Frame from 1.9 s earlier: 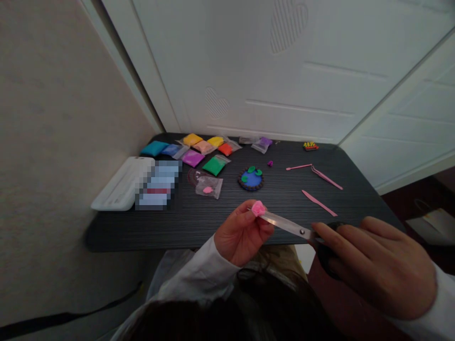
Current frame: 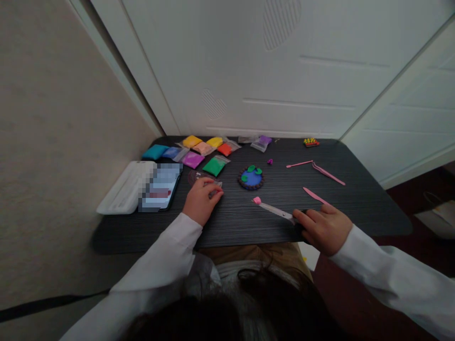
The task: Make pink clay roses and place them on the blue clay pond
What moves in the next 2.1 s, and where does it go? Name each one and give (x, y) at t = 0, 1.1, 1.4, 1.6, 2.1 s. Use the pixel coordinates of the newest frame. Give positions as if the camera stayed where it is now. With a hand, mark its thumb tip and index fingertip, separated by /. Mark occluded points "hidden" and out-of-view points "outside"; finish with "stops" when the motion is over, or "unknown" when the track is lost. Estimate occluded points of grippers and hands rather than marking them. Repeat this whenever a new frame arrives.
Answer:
pink clay rose: (257, 200) (254, 198) (250, 203) stops
left hand: (221, 192)/(222, 191) (226, 200)/(227, 184) (250, 216)/(251, 201) (250, 212)/(251, 204) (251, 213)/(251, 206)

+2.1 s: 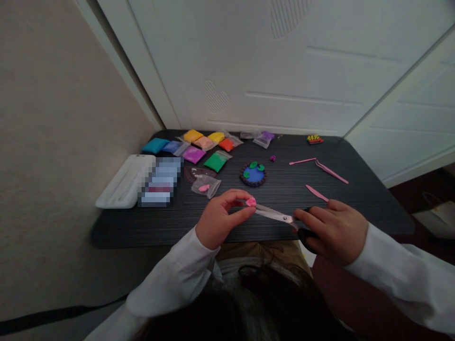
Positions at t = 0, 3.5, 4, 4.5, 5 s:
pink clay rose: (251, 202) (319, 239) (324, 249) (324, 244) (309, 210)
black-handled scissors: (289, 220) hidden hidden hidden (273, 274)
pink curved tweezers: (331, 171) hidden hidden (415, 247) (402, 208)
left hand: (254, 210)/(254, 203) (292, 315)/outside (295, 318)/outside (294, 313)/outside (280, 265)/(305, 296)

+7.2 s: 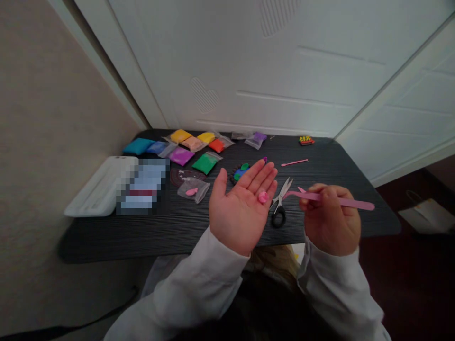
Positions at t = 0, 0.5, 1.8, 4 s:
pink clay rose: (263, 197) (273, 223) (249, 241) (248, 235)
pink curved tweezers: (327, 199) (370, 249) (305, 268) (352, 270)
left hand: (230, 170)/(263, 161) (240, 182)/(284, 172) (238, 187)/(273, 180) (235, 187)/(269, 191)
right hand: (325, 192)/(326, 195) (303, 243)/(300, 214) (267, 272)/(262, 235) (304, 247)/(291, 233)

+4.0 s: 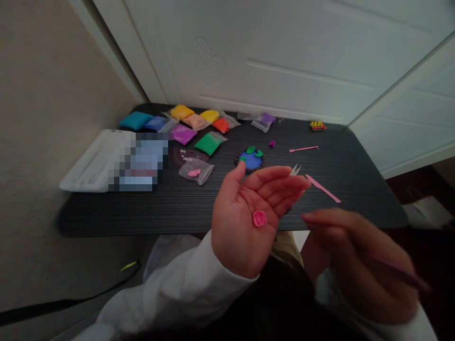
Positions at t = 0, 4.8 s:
pink clay rose: (259, 219) (296, 234)
left hand: (245, 166)/(288, 170) (288, 238)/(294, 223)

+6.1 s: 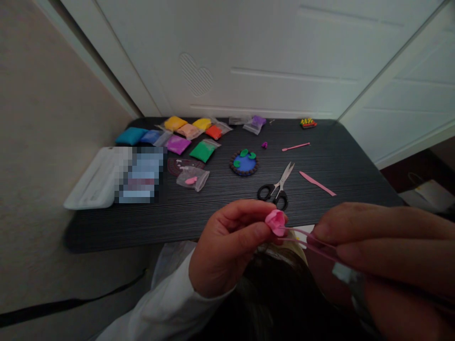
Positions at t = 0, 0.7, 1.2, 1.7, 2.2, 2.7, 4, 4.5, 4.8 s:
pink clay rose: (277, 223) (268, 214) (241, 157) (238, 159) (239, 152) (238, 146) (232, 153) stops
pink curved tweezers: hidden (342, 220) (287, 145) (271, 123) (267, 128) (265, 122) (241, 132) stops
left hand: (273, 227)/(272, 209) (264, 214)/(268, 204) (241, 159)/(240, 152) (237, 161)/(237, 155) (239, 162)/(239, 153) (227, 159)/(228, 155) (233, 169)/(238, 159) (236, 172)/(237, 163) (236, 171)/(237, 163)

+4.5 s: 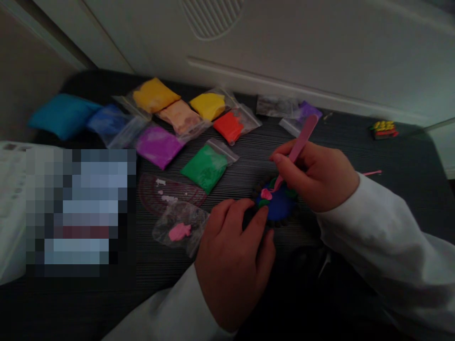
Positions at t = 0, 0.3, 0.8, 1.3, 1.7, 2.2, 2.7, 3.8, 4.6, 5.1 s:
pink clay rose: (266, 194) (266, 193) (266, 193) (266, 194) (277, 200) (290, 289) (291, 294) (287, 232) (271, 222) (278, 228)
pink curved tweezers: (294, 154) (291, 154) (296, 152) (291, 156) (332, 151) hidden (353, 302) (372, 262) (406, 232) hidden
left hand: (267, 234)/(268, 208) (268, 233)/(268, 207) (268, 234)/(267, 206) (267, 232)/(266, 206) (269, 233)/(260, 191) (291, 304)/(287, 269) (295, 312)/(296, 278) (287, 243)/(288, 224) (273, 233)/(275, 213) (274, 238)/(282, 215)
right hand: (277, 159)/(273, 161) (275, 161)/(270, 161) (278, 159)/(271, 159) (273, 165)/(269, 162) (303, 160)/(288, 154) unknown

